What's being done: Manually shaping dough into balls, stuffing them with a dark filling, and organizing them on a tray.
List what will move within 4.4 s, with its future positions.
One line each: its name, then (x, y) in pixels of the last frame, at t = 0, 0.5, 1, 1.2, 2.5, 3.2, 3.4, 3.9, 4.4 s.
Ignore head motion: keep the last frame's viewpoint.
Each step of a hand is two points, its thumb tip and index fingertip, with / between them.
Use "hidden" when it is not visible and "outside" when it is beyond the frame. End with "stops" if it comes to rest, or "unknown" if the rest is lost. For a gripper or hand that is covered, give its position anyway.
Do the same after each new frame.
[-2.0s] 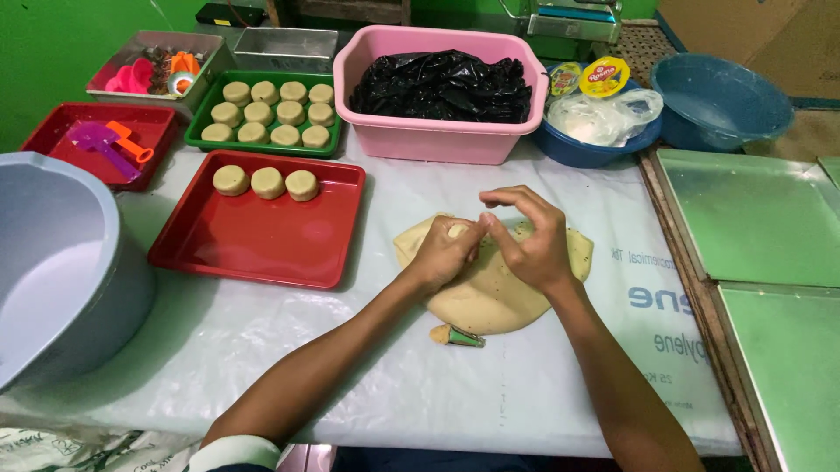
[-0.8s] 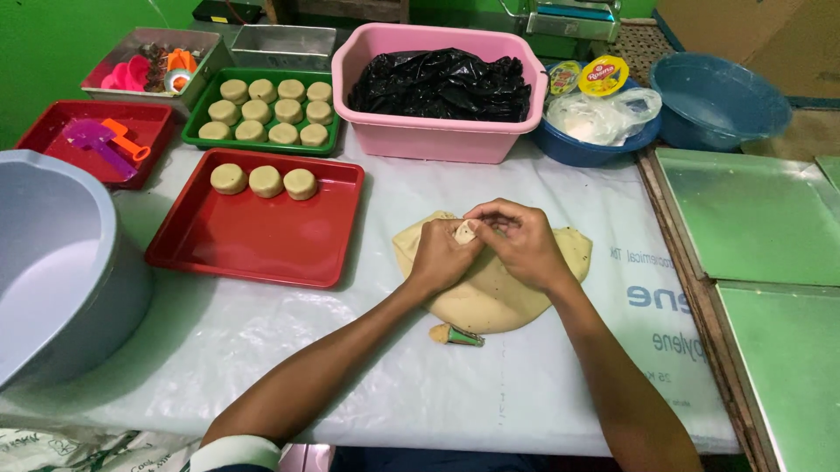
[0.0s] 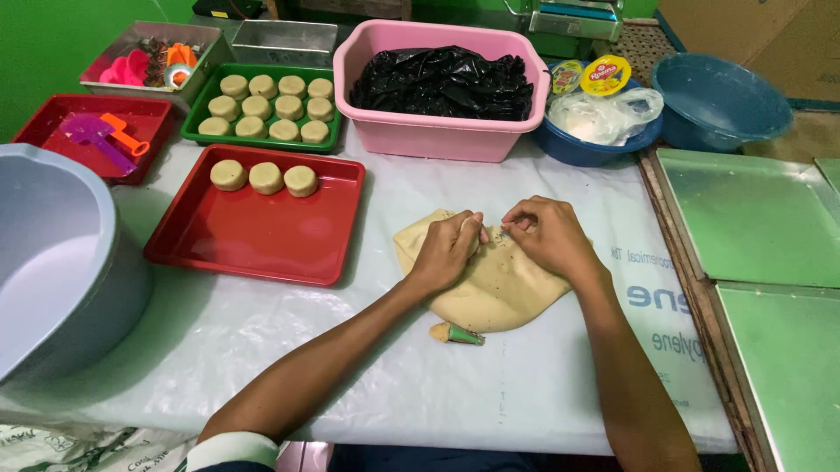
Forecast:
right hand: (512, 233)/(509, 225) (512, 232)/(508, 225) (515, 209)/(514, 202) (522, 208)/(517, 198) (513, 205)/(503, 201) (516, 233)/(514, 228) (516, 232)/(516, 230) (522, 235)/(532, 217) (522, 235)/(532, 223)

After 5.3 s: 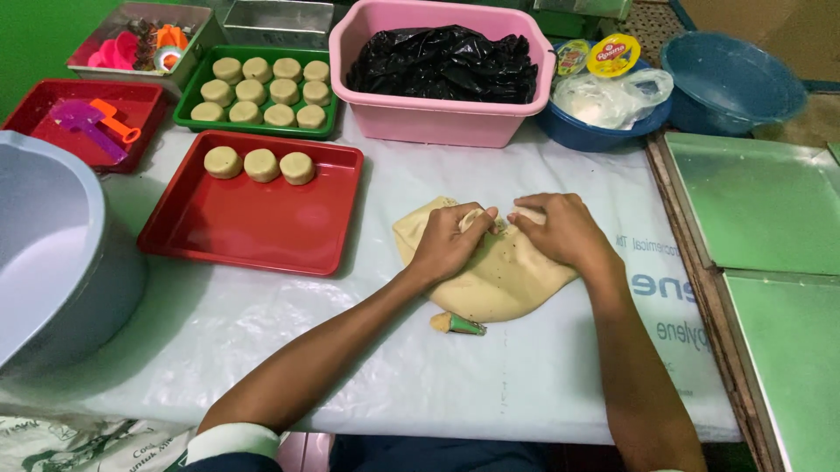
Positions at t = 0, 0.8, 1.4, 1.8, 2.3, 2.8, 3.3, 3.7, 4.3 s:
small filled dough ball: (469, 223) (468, 223) (470, 227) (466, 225) (466, 222) (463, 220) (457, 229) (541, 223) (466, 225)
left hand: (492, 214)/(494, 238) (491, 215)/(492, 237) (475, 196)/(484, 240) (484, 223)/(501, 221) (477, 220)/(486, 200) (471, 215)/(479, 195) (424, 165)/(489, 184) (447, 161)/(495, 179) (436, 189)/(449, 109)
right hand: (521, 221)/(518, 207) (520, 224)/(517, 212) (522, 184)/(522, 185) (523, 180)/(519, 181) (525, 174)/(520, 167) (511, 182)/(508, 172) (442, 228)/(444, 192) (532, 178)/(513, 230) (486, 184)/(468, 149)

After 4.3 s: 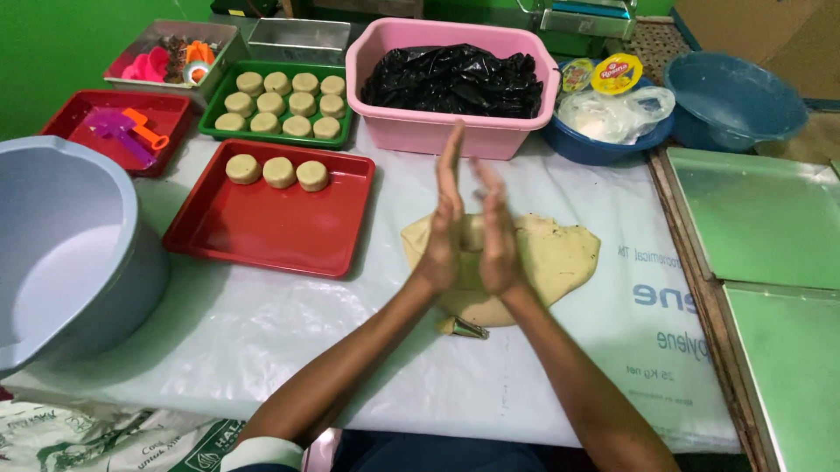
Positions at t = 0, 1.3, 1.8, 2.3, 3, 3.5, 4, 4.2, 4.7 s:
small filled dough ball: (471, 233) hidden (496, 244) (446, 238) (451, 237) (488, 245) (525, 254) stops
left hand: (442, 198)/(456, 122) (523, 320)/(522, 196) (531, 284)/(481, 173) (440, 207)/(410, 124) (440, 215)/(420, 123) (508, 226)/(490, 168) (552, 336)/(528, 199) (486, 248)/(468, 148) (537, 269)/(521, 199)
right hand: (491, 194)/(474, 160) (540, 197)/(498, 155) (560, 205)/(513, 145) (477, 232)/(435, 183) (495, 246)/(447, 180) (521, 219)/(473, 180) (583, 194)/(535, 143) (503, 219)/(476, 171) (615, 197)/(566, 141)

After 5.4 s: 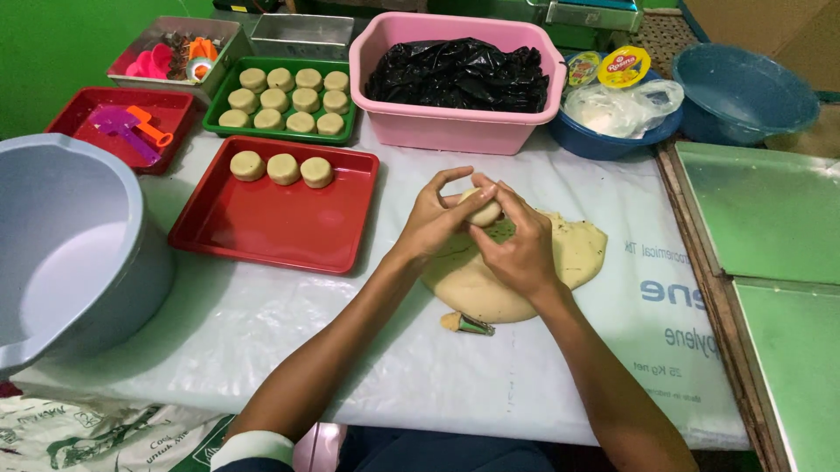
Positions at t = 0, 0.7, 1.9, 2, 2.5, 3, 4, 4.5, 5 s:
small filled dough ball: (480, 207) (489, 224) (488, 230) (490, 229) (485, 223) (494, 223) (486, 225) (489, 210) (483, 233)
left hand: (487, 193)/(471, 168) (499, 229)/(484, 167) (496, 237)/(480, 168) (496, 237)/(480, 173) (492, 220)/(467, 171) (498, 232)/(480, 161) (498, 234)/(480, 168) (499, 228)/(479, 163) (493, 227)/(482, 170)
right hand: (468, 225)/(477, 178) (465, 228)/(475, 207) (464, 252)/(463, 206) (465, 244)/(464, 212) (456, 237)/(463, 193) (461, 241)/(471, 190) (464, 243)/(462, 204) (478, 236)/(475, 183) (461, 252)/(457, 211)

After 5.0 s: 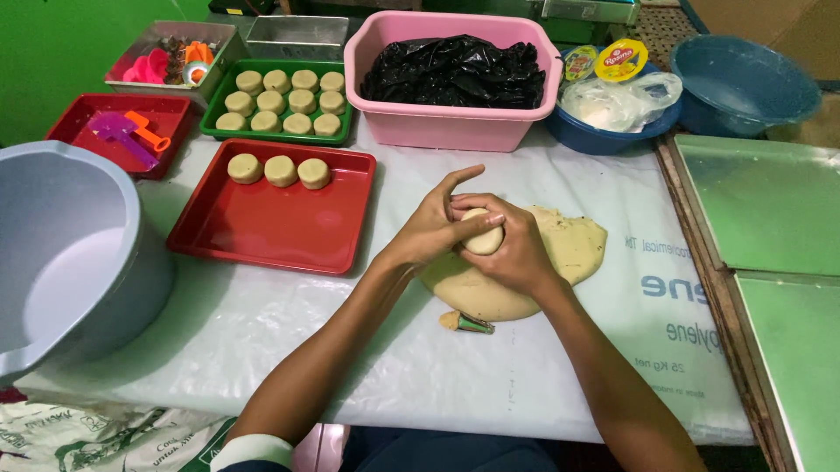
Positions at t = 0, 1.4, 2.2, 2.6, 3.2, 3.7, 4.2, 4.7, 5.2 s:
small filled dough ball: (482, 231) (474, 208) (466, 213) (466, 210) (467, 212) (463, 216) (488, 226) stops
left hand: (491, 224)/(480, 167) (487, 207)/(475, 166) (491, 233)/(478, 168) (495, 233)/(480, 161) (499, 236)/(483, 166) (478, 193)/(465, 159) (493, 225)/(468, 154) (497, 244)/(476, 158) (487, 219)/(469, 166)
right hand: (460, 250)/(455, 209) (462, 231)/(468, 183) (483, 222)/(461, 196) (472, 223)/(463, 189) (468, 220)/(463, 208) (449, 240)/(455, 193) (461, 242)/(459, 190) (458, 234)/(468, 179) (460, 233)/(473, 214)

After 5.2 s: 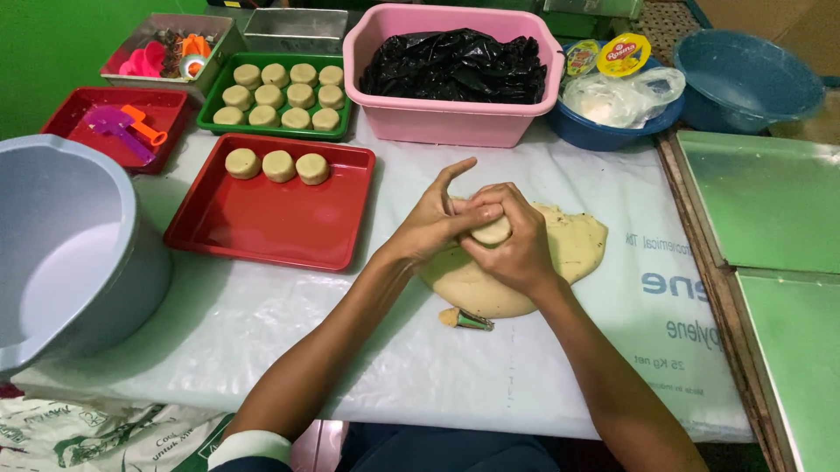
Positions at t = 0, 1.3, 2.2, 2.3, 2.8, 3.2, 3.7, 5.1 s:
small filled dough ball: (490, 226) (466, 210) (465, 214) (464, 211) (463, 209) (460, 213) (483, 226) (471, 208)
left hand: (487, 215)/(469, 163) (498, 237)/(482, 169) (495, 232)/(476, 169) (494, 231)/(473, 167) (491, 224)/(467, 162) (475, 194)/(461, 162) (494, 223)/(472, 158) (498, 226)/(482, 163)
right hand: (459, 229)/(472, 210) (469, 220)/(460, 197) (472, 222)/(455, 194) (472, 222)/(458, 194) (463, 230)/(461, 181) (450, 234)/(456, 197) (455, 241)/(456, 200) (458, 235)/(468, 180)

